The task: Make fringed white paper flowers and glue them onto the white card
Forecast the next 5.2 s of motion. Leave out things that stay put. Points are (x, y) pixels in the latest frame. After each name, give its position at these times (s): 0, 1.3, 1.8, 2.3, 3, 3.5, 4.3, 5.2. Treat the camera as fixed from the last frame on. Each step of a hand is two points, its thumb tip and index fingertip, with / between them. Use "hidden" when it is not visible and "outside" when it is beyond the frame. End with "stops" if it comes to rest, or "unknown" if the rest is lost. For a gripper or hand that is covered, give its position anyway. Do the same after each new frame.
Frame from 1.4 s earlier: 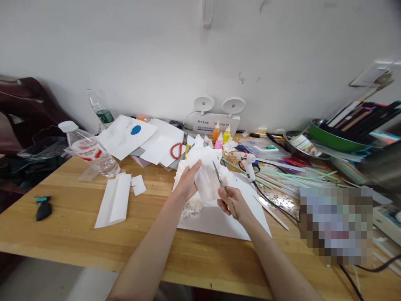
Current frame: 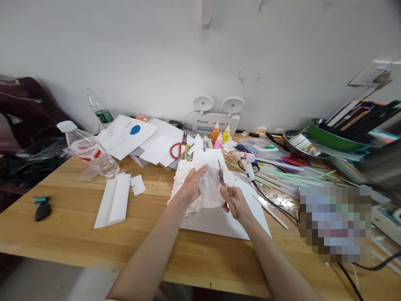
left hand: (208, 166)/(210, 165) (208, 164)/(213, 162) (210, 166)/(213, 165) (210, 167)/(215, 163) (213, 168)/(221, 169) (213, 170)/(219, 170) (212, 168)/(219, 167) (211, 167)/(221, 163)

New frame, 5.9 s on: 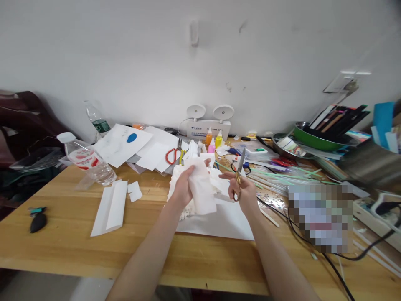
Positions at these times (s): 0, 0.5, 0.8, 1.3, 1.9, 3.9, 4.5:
gold-handled scissors: (239, 175) (268, 177) (275, 175) (273, 172) (271, 172) hidden (266, 175)
white tissue sheet: (201, 186) (244, 188) (253, 186) (251, 182) (249, 184) hidden (248, 182)
narrow white tissue scrap: (221, 184) (220, 184) (211, 175) hidden hidden hidden hidden
left hand: (195, 166)/(205, 162) (207, 186)/(215, 178) (206, 179)/(211, 180) (182, 142)/(183, 142) (212, 177)/(211, 179) (147, 222)/(151, 223) (172, 219)/(171, 234)
right hand: (229, 178)/(225, 176) (250, 175)/(250, 181) (260, 175)/(256, 178) (258, 175)/(255, 179) (256, 174)/(254, 178) unknown

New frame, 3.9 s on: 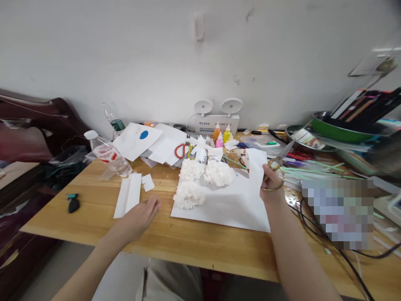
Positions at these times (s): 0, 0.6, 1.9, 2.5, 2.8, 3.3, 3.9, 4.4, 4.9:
left hand: (158, 207)/(162, 208) (180, 204)/(179, 217) (203, 179)/(201, 186) (192, 194)/(186, 196) (217, 246)/(216, 248) (205, 191)/(202, 195) (163, 172)/(162, 173) (156, 167)/(156, 169) (160, 172)/(158, 174)

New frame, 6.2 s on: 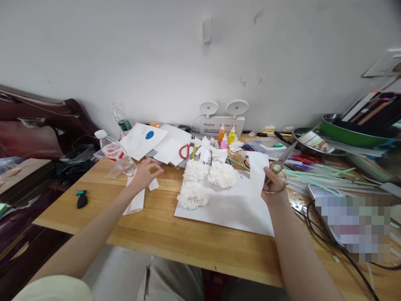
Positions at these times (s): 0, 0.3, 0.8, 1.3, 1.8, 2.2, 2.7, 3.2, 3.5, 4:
gold-handled scissors: (278, 167) (278, 167) (278, 167) (277, 168) (277, 169) (266, 169) (251, 171) (245, 173) (227, 186) (225, 187)
white tissue sheet: (258, 175) (258, 175) (257, 174) (257, 175) (256, 175) (246, 180) (223, 169) (216, 159) (201, 143) (207, 147)
left hand: (162, 169)/(159, 170) (162, 169)/(157, 171) (163, 170)/(159, 173) (160, 170)/(163, 170) (161, 168)/(158, 176) (209, 186)/(215, 181) (222, 159)/(224, 164) (218, 148)/(225, 147) (198, 134)/(203, 128) (207, 139)/(215, 134)
right hand: (263, 167)/(266, 174) (263, 168)/(266, 175) (263, 168)/(265, 174) (263, 168)/(266, 178) (262, 168)/(266, 174) (250, 171)/(254, 177) (236, 174)/(237, 174) (234, 173)/(232, 177) (216, 186)/(216, 185) (215, 185)/(214, 188)

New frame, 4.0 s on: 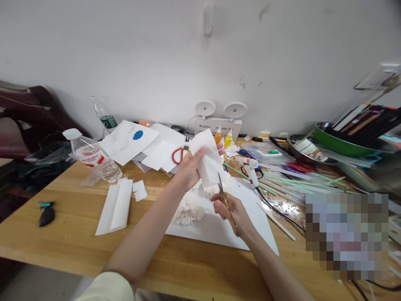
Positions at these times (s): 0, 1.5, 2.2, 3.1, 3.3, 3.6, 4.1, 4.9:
white tissue sheet: (207, 156) (210, 159) (207, 157) (209, 160) (211, 163) (215, 166) (215, 172) (217, 167)
left hand: (208, 148)/(216, 141) (210, 150)/(216, 142) (206, 147)/(217, 142) (206, 147)/(215, 141) (210, 149)/(219, 143) (213, 153)/(224, 146) (212, 154)/(227, 152) (220, 155)/(230, 151)
right hand: (214, 200)/(212, 202) (216, 199)/(213, 202) (216, 197)/(214, 207) (220, 199)/(214, 206) (221, 199)/(214, 205) (223, 198)/(215, 204) (226, 199)/(215, 205) (224, 196)/(216, 203)

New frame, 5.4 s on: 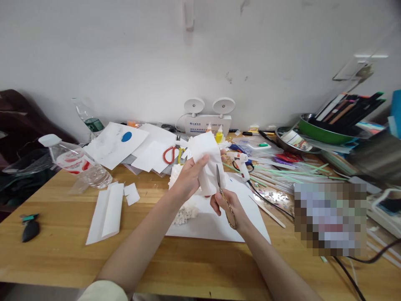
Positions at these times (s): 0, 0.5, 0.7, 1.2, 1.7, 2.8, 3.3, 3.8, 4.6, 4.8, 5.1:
gold-handled scissors: (222, 193) (221, 192) (220, 192) (220, 193) (220, 193) (224, 192) (223, 192) (223, 191) (229, 190) stops
white tissue sheet: (207, 163) (207, 163) (206, 164) (205, 164) (204, 162) (213, 170) (211, 169) (213, 172) (219, 177) stops
left hand: (211, 154)/(221, 150) (208, 152)/(218, 146) (206, 152)/(217, 147) (204, 151)/(214, 148) (201, 150)/(214, 146) (211, 157)/(221, 151) (210, 155)/(220, 151) (210, 156)/(221, 153) (220, 165)/(229, 161) stops
right hand: (214, 192)/(212, 205) (214, 191)/(211, 204) (213, 191)/(211, 203) (211, 192)/(210, 201) (213, 192)/(210, 202) (216, 188)/(220, 205) (214, 188)/(220, 203) (216, 189)/(220, 204) (220, 186)/(221, 199) stops

